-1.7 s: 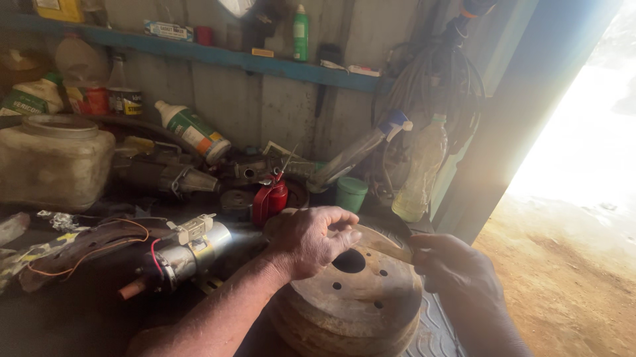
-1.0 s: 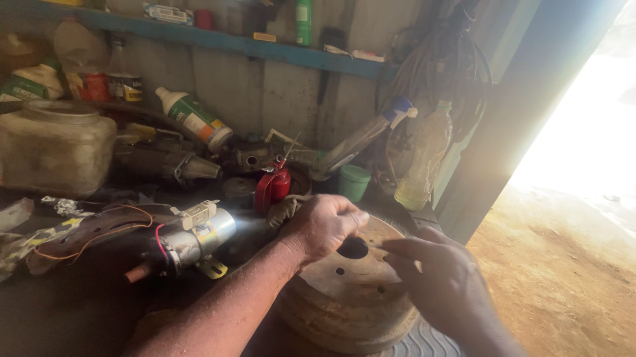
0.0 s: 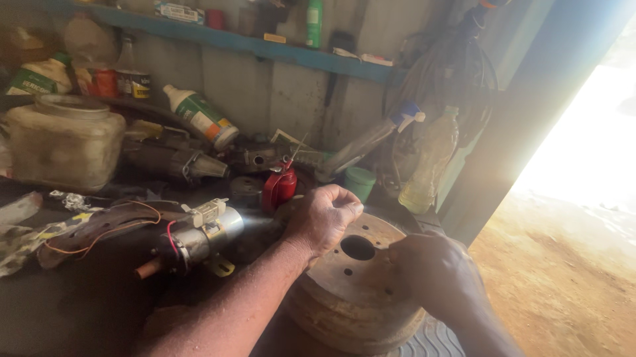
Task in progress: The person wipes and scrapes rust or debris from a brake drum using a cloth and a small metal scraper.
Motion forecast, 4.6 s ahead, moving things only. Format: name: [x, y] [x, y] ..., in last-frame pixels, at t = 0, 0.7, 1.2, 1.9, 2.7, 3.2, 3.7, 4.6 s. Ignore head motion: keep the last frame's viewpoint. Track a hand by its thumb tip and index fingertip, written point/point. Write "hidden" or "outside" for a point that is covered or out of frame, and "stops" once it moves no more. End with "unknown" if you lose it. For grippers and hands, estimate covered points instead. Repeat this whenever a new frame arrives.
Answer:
small metal scraper: [386, 249] [379, 246] [372, 239] [369, 236] [391, 248] [390, 243] [399, 247] [404, 244]
right hand: [406, 258]/[394, 249] [393, 257]/[386, 245] [389, 257]/[382, 244] [385, 247]/[379, 237] [408, 254]/[405, 256] [406, 247]/[399, 243] [418, 252]/[409, 252] [421, 248]/[412, 249]

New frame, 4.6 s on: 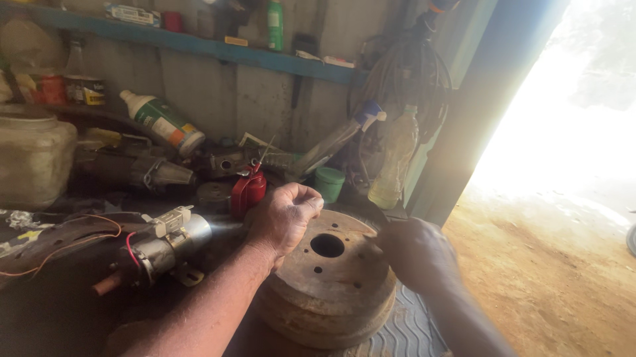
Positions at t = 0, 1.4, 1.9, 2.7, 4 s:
small metal scraper: [372, 237] [365, 232] [362, 231] [353, 237] [346, 226]
right hand: [387, 240]/[380, 241] [379, 232]/[378, 234] [376, 233]/[376, 233] [366, 233]/[370, 238] [358, 224]/[358, 227]

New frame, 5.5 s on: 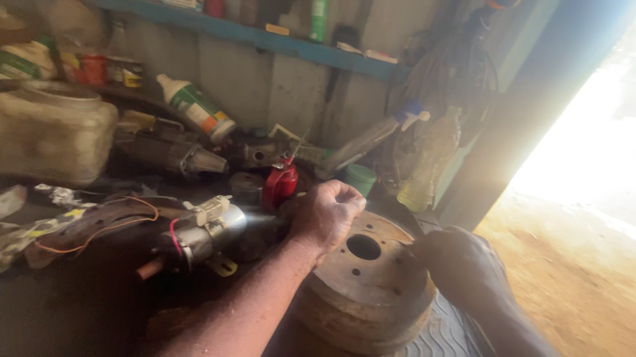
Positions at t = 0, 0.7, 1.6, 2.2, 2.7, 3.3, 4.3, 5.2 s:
small metal scraper: [405, 244] [405, 240] [399, 230] [374, 230] [368, 231] [360, 221] [341, 218] [334, 216]
left hand: [359, 203]/[356, 203] [360, 204]/[357, 207] [354, 203]/[353, 206] [343, 193]/[345, 196] [338, 194]/[340, 196] [335, 188]/[338, 189] [328, 184]/[329, 183] [318, 181]/[316, 180]
right hand: [418, 247]/[412, 246] [423, 243]/[420, 243] [412, 233]/[404, 230] [398, 231]/[387, 226] [384, 230]/[382, 225] [376, 219]/[370, 214] [369, 226]/[362, 220] [347, 223]/[351, 221]

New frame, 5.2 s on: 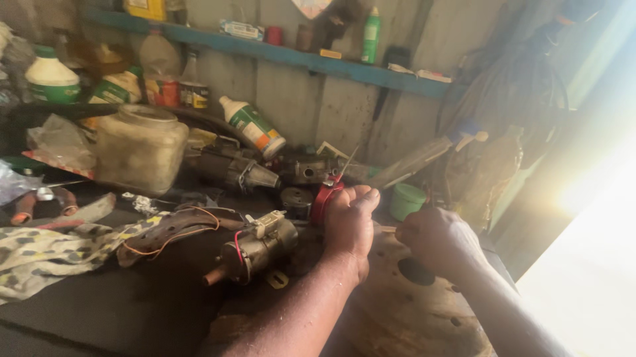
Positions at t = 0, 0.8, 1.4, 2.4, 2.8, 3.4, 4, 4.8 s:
small metal scraper: [388, 229] [383, 226] [453, 234] [418, 228] hidden hidden [384, 224] [405, 229]
left hand: [374, 192]/[371, 191] [373, 188]/[369, 186] [377, 188]/[372, 185] [377, 189]/[372, 185] [375, 188]/[369, 184] [362, 182]/[356, 178] stops
right hand: [402, 237]/[405, 236] [403, 253]/[396, 235] [464, 246]/[462, 240] [427, 238]/[433, 238] [394, 234]/[407, 232] [390, 233]/[402, 233] [408, 235]/[419, 241] [432, 237]/[434, 228]

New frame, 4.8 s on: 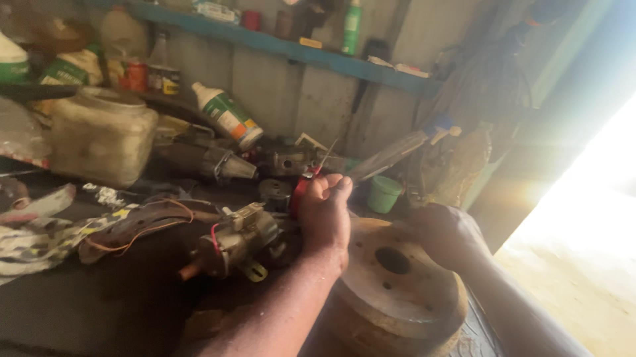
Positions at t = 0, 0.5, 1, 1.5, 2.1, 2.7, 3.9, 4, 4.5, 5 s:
small metal scraper: [383, 224] [400, 234] [426, 252] [421, 264] [413, 246] [395, 280] hidden hidden hidden hidden
left hand: [344, 180]/[340, 177] [347, 181]/[345, 179] [347, 182]/[344, 178] [347, 183]/[343, 179] [349, 183]/[345, 178] [339, 182]/[337, 178] [307, 201]/[319, 205] stops
right hand: [408, 231]/[409, 223] [420, 233]/[411, 226] [439, 246]/[434, 243] [434, 260]/[432, 255] [435, 245]/[430, 238] [421, 278]/[422, 279] [352, 234]/[350, 228] [352, 244]/[349, 238] [352, 266]/[349, 256] [375, 290]/[373, 286]

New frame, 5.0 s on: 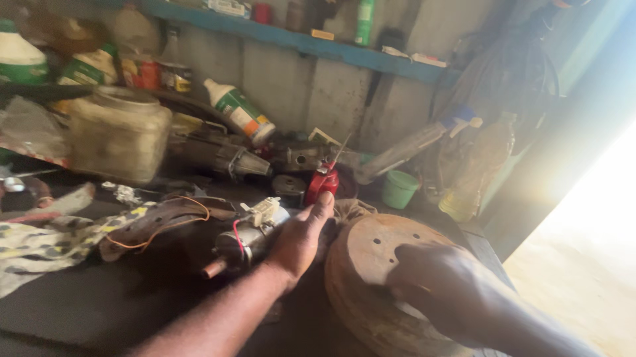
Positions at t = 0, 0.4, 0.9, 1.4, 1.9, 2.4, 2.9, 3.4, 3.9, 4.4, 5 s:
small metal scraper: hidden hidden hidden hidden hidden hidden [403, 280] [491, 264] [485, 262] [484, 269] [491, 268]
dirty brown cloth: [350, 210] [350, 210] [350, 210] [350, 210] [350, 210] [350, 210] [350, 210] [350, 210] [351, 208] [434, 264] [388, 209]
left hand: [322, 193]/[333, 200] [325, 195]/[331, 200] [328, 192]/[339, 201] [333, 204]/[343, 213] [334, 203]/[341, 214] [336, 203]/[343, 214] [333, 201]/[341, 211] [339, 205]/[333, 197] [336, 208]/[337, 200] [482, 346]/[510, 323] [479, 252]/[472, 241]
right hand: [396, 286]/[393, 282] [405, 215]/[404, 212] [381, 225]/[378, 217] [381, 228]/[377, 219] [412, 284]/[402, 276] [431, 300]/[429, 293] [418, 301]/[420, 282] [506, 265]/[502, 272] [497, 271]/[494, 269] [499, 276]/[494, 270] [506, 276]/[501, 271]

